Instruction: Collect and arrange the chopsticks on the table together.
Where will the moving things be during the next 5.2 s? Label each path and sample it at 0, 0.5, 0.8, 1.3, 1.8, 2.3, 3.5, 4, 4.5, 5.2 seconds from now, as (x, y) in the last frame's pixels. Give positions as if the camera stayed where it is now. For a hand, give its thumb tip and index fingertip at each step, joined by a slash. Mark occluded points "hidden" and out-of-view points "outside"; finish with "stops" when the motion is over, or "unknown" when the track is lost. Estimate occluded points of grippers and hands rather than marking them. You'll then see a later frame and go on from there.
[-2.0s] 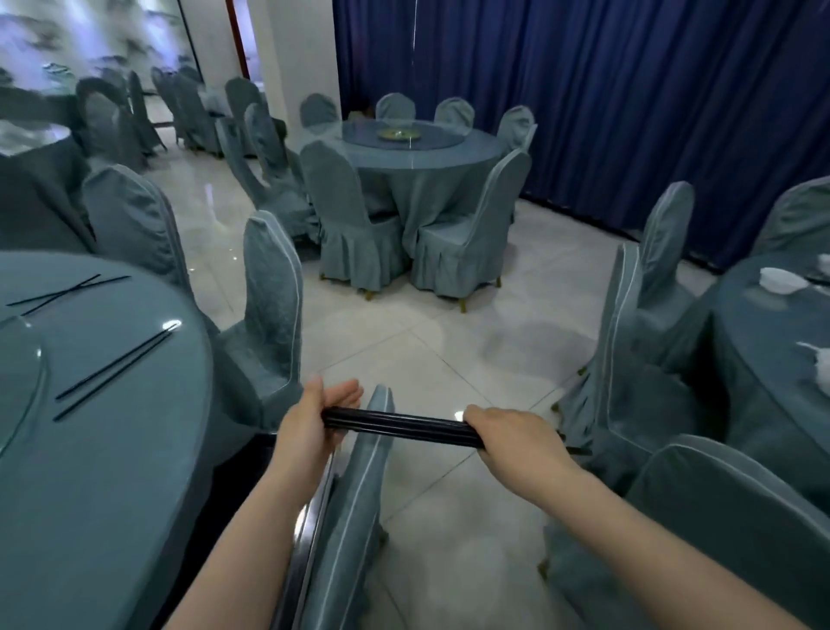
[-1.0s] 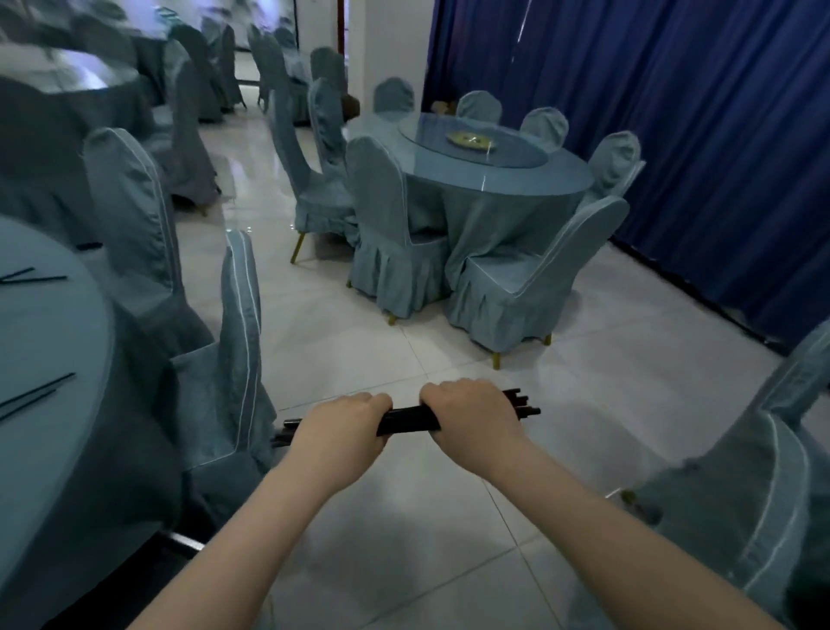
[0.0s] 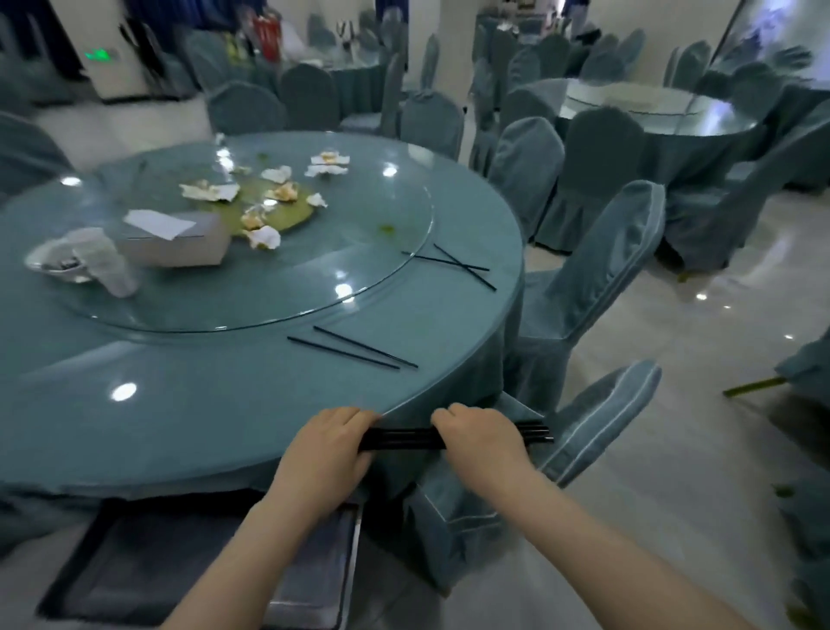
bundle of black chopsticks: (421, 438) (380, 369) (366, 349) (365, 349) (411, 323) (459, 270) (445, 307) (386, 319) (312, 386) (220, 595)
pair of black chopsticks: (354, 349) (354, 349) (354, 349) (333, 348) hidden hidden hidden hidden hidden hidden
left hand: (368, 447)/(379, 412) (270, 397)/(267, 370) (226, 413)/(219, 394) (249, 386)/(244, 375) (324, 325)/(322, 314) (361, 300)/(352, 278) (344, 307)/(339, 296) (315, 317)/(316, 287) (291, 419)/(298, 391) outside/(183, 618)
right hand: (458, 434)/(442, 426) (406, 375)/(400, 373) (367, 351)/(379, 355) (365, 351)/(375, 351) (427, 329)/(425, 328) (460, 277)/(467, 279) (447, 311)/(453, 317) (387, 324)/(397, 328) (319, 388)/(331, 386) (246, 563)/(234, 568)

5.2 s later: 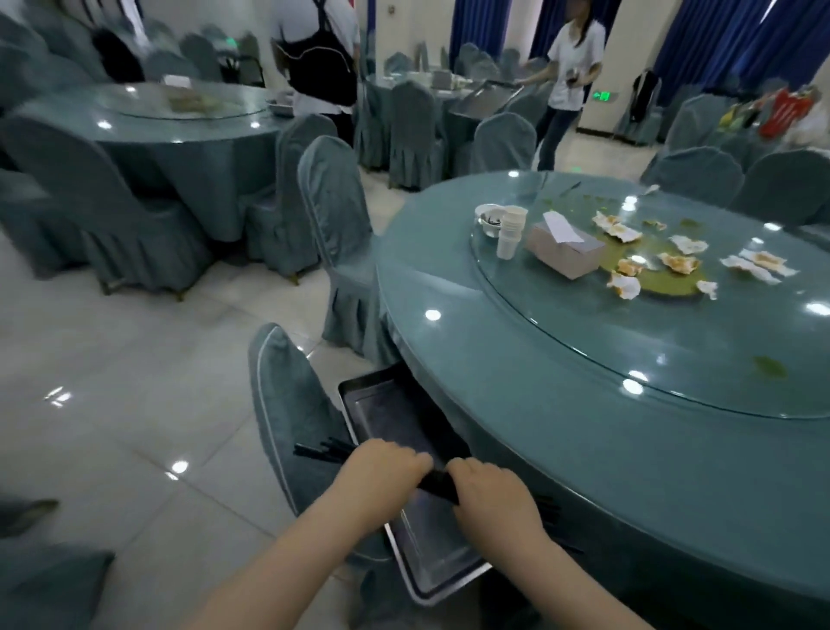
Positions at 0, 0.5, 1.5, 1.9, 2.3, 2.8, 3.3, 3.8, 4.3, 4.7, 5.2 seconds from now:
bundle of black chopsticks: (434, 483) (143, 372) (112, 219) (159, 179) (225, 150) (296, 122) (356, 117) (400, 128) (420, 134) (436, 129) (476, 122)
left hand: (405, 469)/(412, 470) (95, 407)/(109, 390) (116, 220)/(115, 222) (163, 182)/(164, 184) (226, 150)/(225, 150) (297, 125)/(299, 125) (359, 118)/(355, 116) (402, 131)/(400, 131) (426, 136)/(424, 135) (442, 131)/(440, 130) (483, 123)/(482, 122)
right hand: (459, 485)/(451, 479) (194, 394)/(170, 379) (171, 193)/(183, 200) (214, 157)/(204, 159) (274, 134)/(271, 136) (325, 108)/(324, 110) (377, 117)/(375, 116) (407, 139)/(410, 138) (429, 145)/(432, 147) (449, 143)/(452, 145) (489, 154)/(495, 158)

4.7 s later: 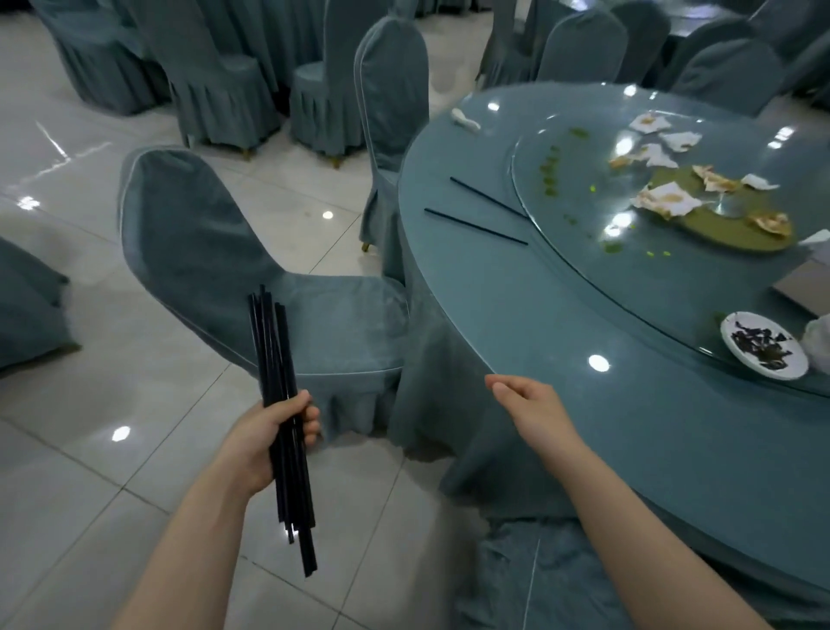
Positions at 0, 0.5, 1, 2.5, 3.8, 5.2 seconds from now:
bundle of black chopsticks: (284, 422) (300, 264) (318, 186) (107, 233) outside outside
pair of black chopsticks: (484, 214) (484, 214) (484, 214) (252, 209) outside hidden
left hand: (311, 396)/(311, 402) (321, 247)/(322, 248) (331, 173)/(331, 175) (122, 209)/(121, 204) outside outside
right hand: (494, 384)/(483, 376) (477, 286)/(479, 278) (475, 226)/(495, 194) (257, 212)/(245, 209) outside (355, 39)/(351, 36)

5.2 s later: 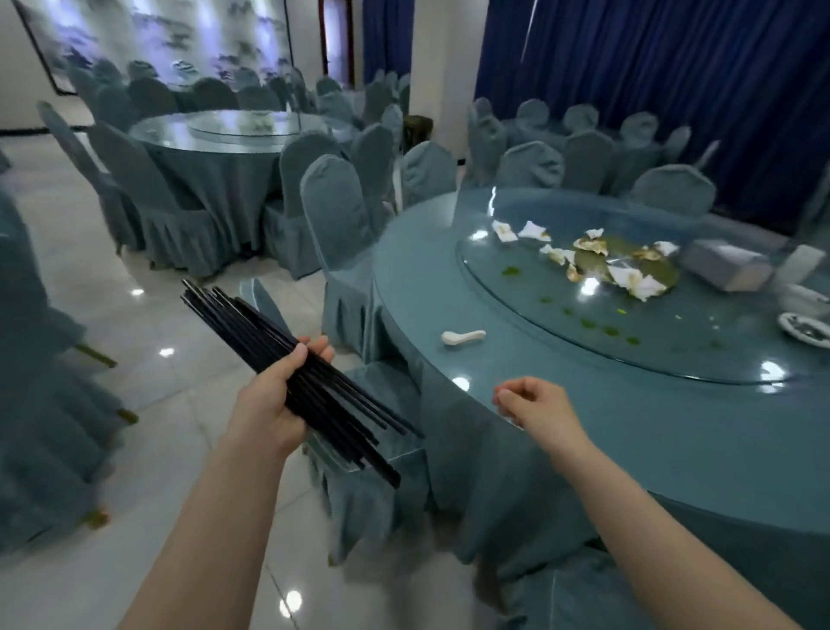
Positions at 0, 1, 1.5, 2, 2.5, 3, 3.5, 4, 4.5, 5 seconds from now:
bundle of black chopsticks: (296, 379) (372, 279) (376, 284) (400, 318) (503, 426) outside outside outside outside outside
stack of white spoons: (462, 338) (462, 338) (462, 352) (510, 443) outside hidden hidden hidden outside outside
left hand: (310, 348)/(316, 337) (379, 270)/(383, 264) (385, 278)/(390, 272) (417, 313)/(422, 306) (528, 421)/(537, 417) outside outside outside outside outside
right hand: (500, 393)/(494, 396) (475, 338)/(475, 323) (478, 354)/(479, 359) (519, 459)/(518, 472) outside unknown

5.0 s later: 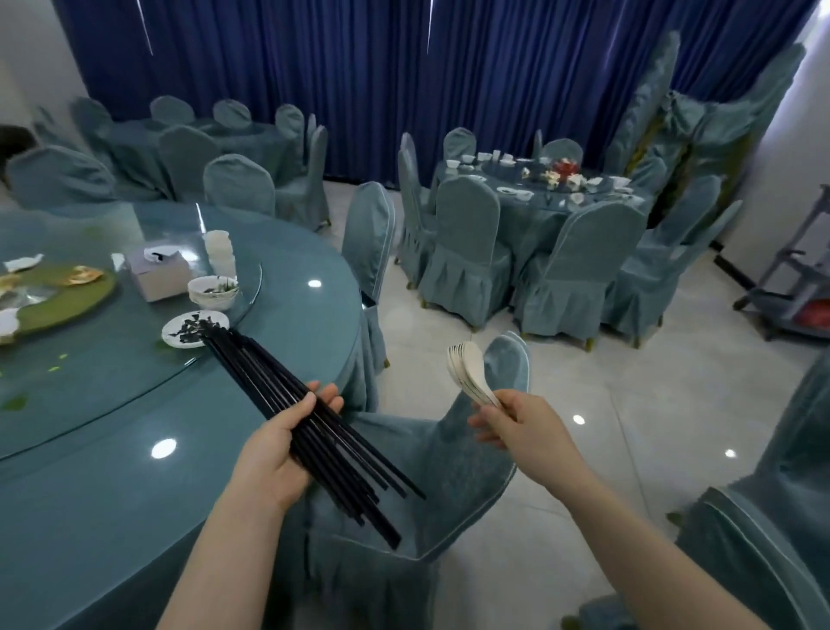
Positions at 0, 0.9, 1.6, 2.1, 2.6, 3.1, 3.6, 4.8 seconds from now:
bundle of black chopsticks: (307, 429) (449, 302) (449, 254) (390, 236) (327, 228) (263, 235) (213, 249) (202, 250)
stack of white spoons: (473, 377) (525, 258) (506, 218) (413, 201) (335, 200) (278, 208) (243, 226) (220, 244)
left hand: (316, 400)/(322, 387) (450, 284)/(452, 276) (448, 241)/(448, 234) (388, 223)/(387, 218) (320, 217)/(320, 212) (259, 224)/(258, 222) (223, 249)/(224, 248) (226, 256)/(196, 251)
right hand: (482, 403)/(473, 409) (532, 275)/(528, 277) (511, 230)/(509, 232) (420, 210)/(419, 213) (342, 207)/(345, 210) (286, 216)/(289, 218) (254, 233)/(257, 234) (232, 247)/(218, 243)

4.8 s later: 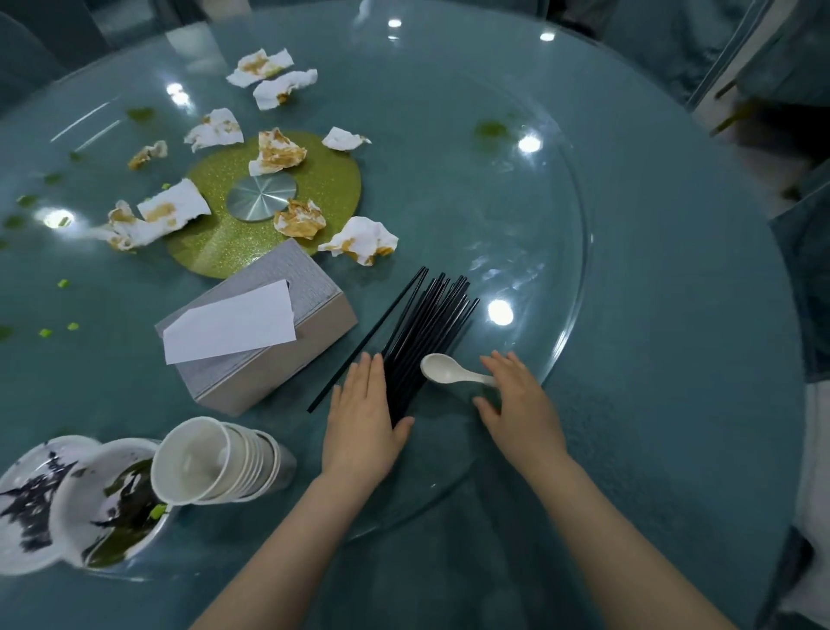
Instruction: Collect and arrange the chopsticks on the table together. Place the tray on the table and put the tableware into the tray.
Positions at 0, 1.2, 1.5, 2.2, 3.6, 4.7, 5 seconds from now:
bundle of black chopsticks: (412, 344) (398, 374) stops
rectangular metal tray: (791, 572) (791, 572) (791, 572) (663, 610) outside outside outside
left hand: (409, 407)/(368, 347) outside outside outside outside unknown
right hand: (477, 395)/(481, 353) outside outside outside outside unknown

